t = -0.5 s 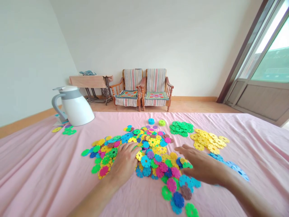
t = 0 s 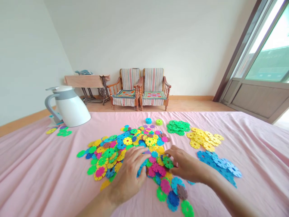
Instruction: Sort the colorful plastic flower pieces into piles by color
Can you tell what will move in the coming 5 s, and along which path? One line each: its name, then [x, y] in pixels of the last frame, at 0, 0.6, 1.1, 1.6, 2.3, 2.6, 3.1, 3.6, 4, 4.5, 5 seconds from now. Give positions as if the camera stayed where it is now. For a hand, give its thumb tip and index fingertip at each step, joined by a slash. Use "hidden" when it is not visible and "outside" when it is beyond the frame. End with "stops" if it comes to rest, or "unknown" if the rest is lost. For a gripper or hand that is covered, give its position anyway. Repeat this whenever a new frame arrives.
heap of mixed-color plastic flowers: [138, 156] [135, 156] [130, 154] [133, 157] stops
yellow plastic flower: hidden hidden hidden [156, 145] [180, 134] [198, 132] hidden hidden hidden hidden hidden
yellow plastic flower: hidden [135, 149] [135, 149] [135, 149] [135, 149] [135, 149] [135, 149] [135, 147] [171, 135] hidden hidden
green plastic flower: hidden hidden hidden [143, 148] [143, 148] [143, 148] [143, 148] [143, 148] [143, 148] [143, 148] [148, 143]
left hand: [141, 165]/[152, 156] [202, 208]/[196, 187] [154, 166]/[153, 171] [127, 143]/[128, 144] stops
right hand: [175, 170]/[164, 160] [178, 137]/[175, 136] [173, 144]/[168, 144] [155, 146]/[151, 141] [181, 131]/[179, 133] [193, 129]/[191, 130] [142, 151]/[138, 147] [137, 151]/[137, 154] [175, 131]/[173, 135] [159, 141]/[155, 139] [153, 141]/[151, 144]

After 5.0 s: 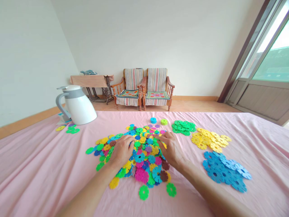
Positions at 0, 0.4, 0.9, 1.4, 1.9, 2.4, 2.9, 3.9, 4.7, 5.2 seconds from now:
green plastic flower: [156, 141] [183, 125] hidden hidden hidden hidden hidden hidden hidden hidden
green plastic flower: hidden hidden hidden hidden hidden hidden [155, 137] [185, 126] hidden hidden
green plastic flower: hidden hidden hidden hidden hidden hidden hidden [159, 146] [158, 146] [181, 127]
right hand: [159, 140]/[157, 142] [183, 124]/[182, 124] [164, 132]/[160, 130] [160, 151]/[154, 152] [163, 154]/[153, 150] [158, 139]/[149, 133] [159, 135]/[156, 138] [187, 124]/[184, 123] [161, 151]/[159, 145] [182, 125]/[182, 125]

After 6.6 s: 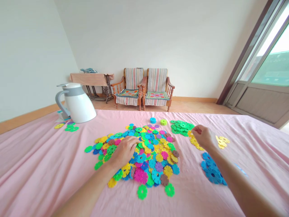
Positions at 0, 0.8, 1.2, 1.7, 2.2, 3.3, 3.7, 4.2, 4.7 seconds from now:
blue plastic flower: hidden [154, 142] [155, 140] [155, 138] [167, 138] hidden hidden hidden hidden
yellow plastic flower: hidden hidden hidden hidden hidden [153, 146] [175, 138] hidden hidden
left hand: [136, 144]/[141, 143] [133, 142]/[140, 142] [129, 143]/[136, 142] [131, 143]/[137, 144] stops
right hand: [192, 131]/[192, 133] [152, 142]/[150, 138] [142, 155]/[137, 147] [153, 140]/[153, 137] [168, 136]/[167, 137] [157, 146]/[153, 147] [180, 136]/[177, 137] [197, 135]/[194, 132] [145, 164]/[140, 164]

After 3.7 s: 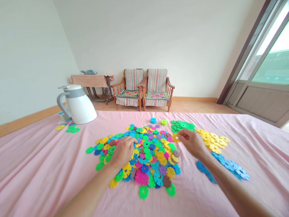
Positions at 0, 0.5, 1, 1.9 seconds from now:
blue plastic flower: hidden hidden [142, 161] [151, 153]
left hand: [133, 143]/[138, 144] [133, 143]/[138, 144] [133, 143]/[138, 144] [153, 163]/[153, 145]
right hand: [180, 136]/[178, 137] [197, 135]/[194, 132] [146, 164]/[141, 164] [154, 149]/[154, 153]

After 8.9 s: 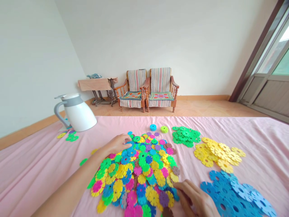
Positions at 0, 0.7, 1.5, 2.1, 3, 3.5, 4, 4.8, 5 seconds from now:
heap of mixed-color plastic flowers: [135, 172] [144, 171] [131, 182] stops
left hand: [131, 146]/[131, 144] [164, 146]/[166, 144] [161, 167]/[162, 166] [132, 160]/[135, 159] [136, 165]/[138, 166] [126, 190]/[130, 187] [125, 188]/[128, 190] [135, 153]/[134, 158] [135, 153]/[138, 153]

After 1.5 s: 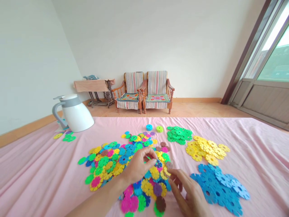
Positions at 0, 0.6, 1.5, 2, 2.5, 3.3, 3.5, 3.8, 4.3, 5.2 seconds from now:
blue plastic flower: hidden hidden hidden hidden hidden hidden [129, 149] [168, 179] hidden hidden
left hand: [156, 161]/[156, 161] [129, 157]/[131, 156] [132, 160]/[135, 162] [123, 182]/[127, 180] [122, 181]/[125, 183] [131, 151]/[131, 155] [132, 150]/[135, 151] [168, 178]/[171, 177] [162, 195]/[168, 178] [142, 192]/[148, 172]
right hand: [170, 182]/[166, 176] [215, 185]/[213, 181] [155, 176]/[152, 176] [185, 181]/[185, 186] [185, 175]/[184, 176] [177, 181]/[173, 181] [181, 178]/[176, 176] [205, 167]/[202, 161] [203, 167]/[199, 164] [175, 175]/[168, 172]

